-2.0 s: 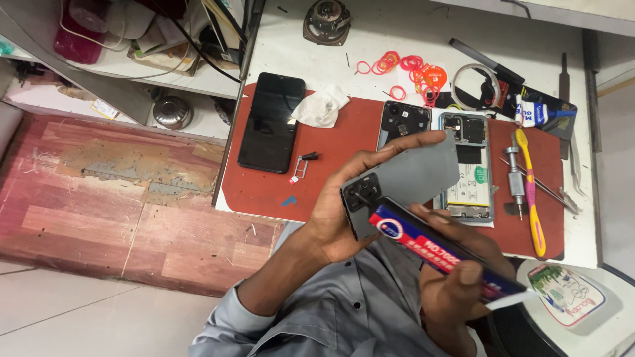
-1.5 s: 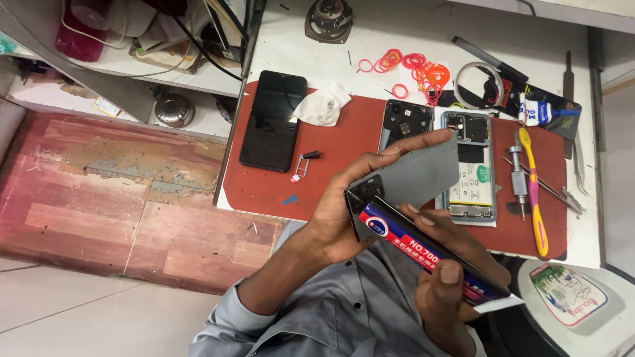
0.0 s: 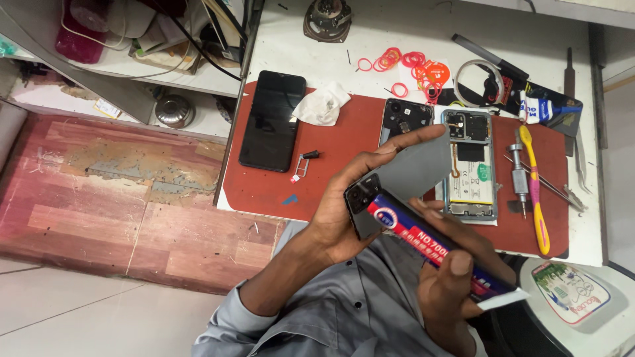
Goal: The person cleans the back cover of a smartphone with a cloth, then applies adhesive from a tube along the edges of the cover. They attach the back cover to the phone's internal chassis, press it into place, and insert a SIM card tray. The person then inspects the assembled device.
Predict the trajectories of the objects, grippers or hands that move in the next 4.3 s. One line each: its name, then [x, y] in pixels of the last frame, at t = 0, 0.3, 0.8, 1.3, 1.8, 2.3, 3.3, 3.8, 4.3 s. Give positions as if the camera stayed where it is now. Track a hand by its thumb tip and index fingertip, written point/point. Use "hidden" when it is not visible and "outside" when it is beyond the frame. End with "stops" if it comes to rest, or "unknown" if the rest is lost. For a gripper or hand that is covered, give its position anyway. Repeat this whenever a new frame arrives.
blue and red adhesive tube: [439, 248] [436, 248] [449, 241] [445, 241] [450, 238] [456, 233] [456, 235] [468, 225] [470, 223]
left hand: [386, 148]/[437, 131] [384, 148]/[436, 131] [387, 146]/[438, 129] [385, 146]/[437, 129] [376, 143]/[432, 129] stops
right hand: [462, 253]/[438, 218] [461, 252]/[436, 219] [473, 246]/[446, 218] [469, 245]/[444, 217] [475, 241]/[451, 213] [481, 236]/[453, 212] [484, 233]/[456, 212] [495, 227]/[466, 207] [496, 222]/[468, 205]

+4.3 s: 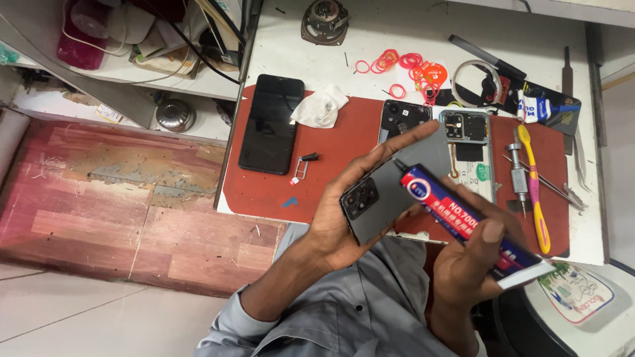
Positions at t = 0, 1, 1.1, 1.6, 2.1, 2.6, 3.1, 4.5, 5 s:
blue and red adhesive tube: [469, 222] [473, 215] [478, 213] [474, 216] [484, 212] [492, 208] [494, 208] [505, 202] [512, 202]
left hand: [375, 142]/[428, 127] [371, 149]/[414, 122] [375, 146]/[421, 124] [377, 148]/[423, 127] [378, 149]/[425, 125] [375, 155]/[421, 129] [377, 154]/[424, 129] [379, 160]/[426, 135] [379, 160]/[428, 135]
right hand: [495, 220]/[468, 204] [501, 210]/[478, 198] [504, 209]/[478, 198] [503, 213]/[476, 200] [510, 208]/[484, 194] [518, 207]/[489, 193] [524, 206]/[496, 194] [538, 201]/[512, 189] [538, 203]/[513, 189]

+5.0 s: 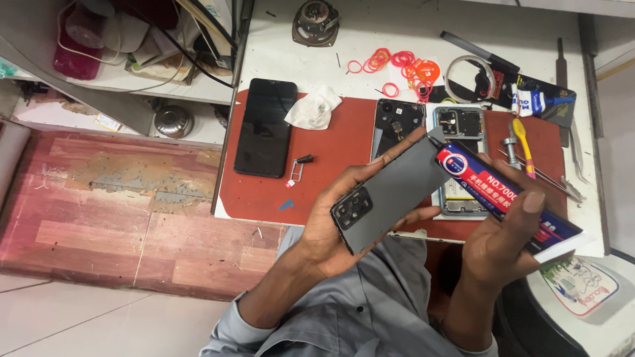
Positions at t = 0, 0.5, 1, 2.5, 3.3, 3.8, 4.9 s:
grey phone back cover: [389, 190] [388, 190] [390, 191] [394, 195] [387, 204] stops
blue and red adhesive tube: [504, 197] [499, 198] [502, 198] [520, 197] [503, 215] [454, 210] [460, 221]
left hand: [369, 160]/[418, 133] [369, 160]/[416, 133] [371, 160]/[417, 133] [376, 166]/[421, 139] [341, 155]/[384, 115] [347, 158]/[393, 120] [352, 178]/[388, 126]
right hand: [530, 198]/[505, 184] [530, 196]/[502, 187] [532, 194]/[508, 186] [546, 193]/[530, 181] [539, 224]/[505, 197] [479, 219]/[456, 188] [493, 227]/[465, 200]

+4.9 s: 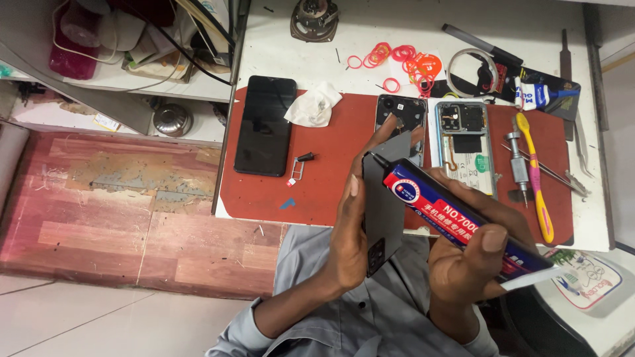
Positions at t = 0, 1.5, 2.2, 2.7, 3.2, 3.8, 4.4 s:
blue and red adhesive tube: [461, 219] [472, 218] [462, 231] [458, 240] [457, 236] [474, 223] [478, 217]
right hand: [495, 225]/[466, 197] [507, 225]/[476, 197] [498, 240]/[463, 208] [497, 248]/[458, 217] [497, 245]/[459, 215] [513, 231]/[483, 202] [514, 223]/[482, 198]

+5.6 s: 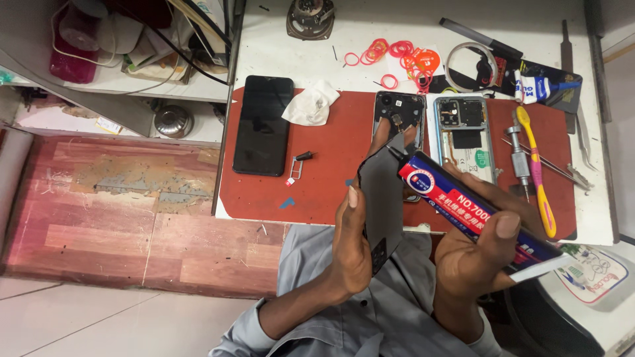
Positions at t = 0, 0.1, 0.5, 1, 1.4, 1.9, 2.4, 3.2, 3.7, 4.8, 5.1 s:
grey phone back cover: [381, 201] [381, 202] [381, 202] [376, 201] [376, 201] [353, 183] [388, 183] [375, 187] [356, 169] stops
blue and red adhesive tube: [475, 212] [479, 205] [478, 201] [474, 194] [473, 196] [501, 169] [505, 136] [511, 143] [374, 218] stops
left hand: [361, 214]/[363, 176] [353, 205]/[381, 168] [361, 215]/[360, 180] [353, 213]/[346, 180] [355, 207]/[361, 171] [298, 168]/[319, 108] [342, 247]/[304, 131] [337, 146]/[403, 124] [328, 135]/[382, 113] [331, 139]/[380, 128] [333, 138]/[384, 115]
right hand: [513, 215]/[481, 191] [515, 210]/[482, 188] [510, 198]/[483, 184] [504, 189]/[476, 176] [502, 193]/[474, 179] [553, 183]/[517, 150] [553, 154]/[495, 133] [568, 154]/[524, 117] [377, 215]/[369, 187] [374, 210]/[365, 187] [378, 208]/[369, 185]

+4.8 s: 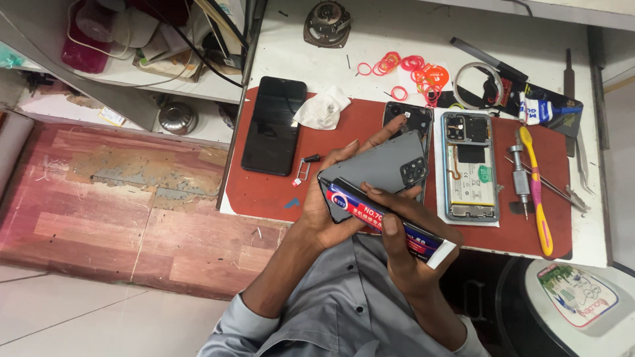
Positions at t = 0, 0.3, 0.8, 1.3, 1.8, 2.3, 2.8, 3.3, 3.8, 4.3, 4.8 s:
blue and red adhesive tube: [385, 218] [388, 217] [391, 219] [400, 216] [405, 215] [397, 220] [412, 212] [405, 214] [412, 210] stops
left hand: [349, 143]/[395, 136] [352, 142]/[400, 124] [353, 141]/[402, 120] stops
right hand: [388, 212]/[380, 191] [393, 211]/[383, 189] [398, 212]/[385, 192] [405, 210]/[393, 189] [412, 207]/[398, 190] [406, 214]/[392, 195] [421, 202]/[406, 186] [413, 207]/[399, 188] [422, 202]/[406, 186] stops

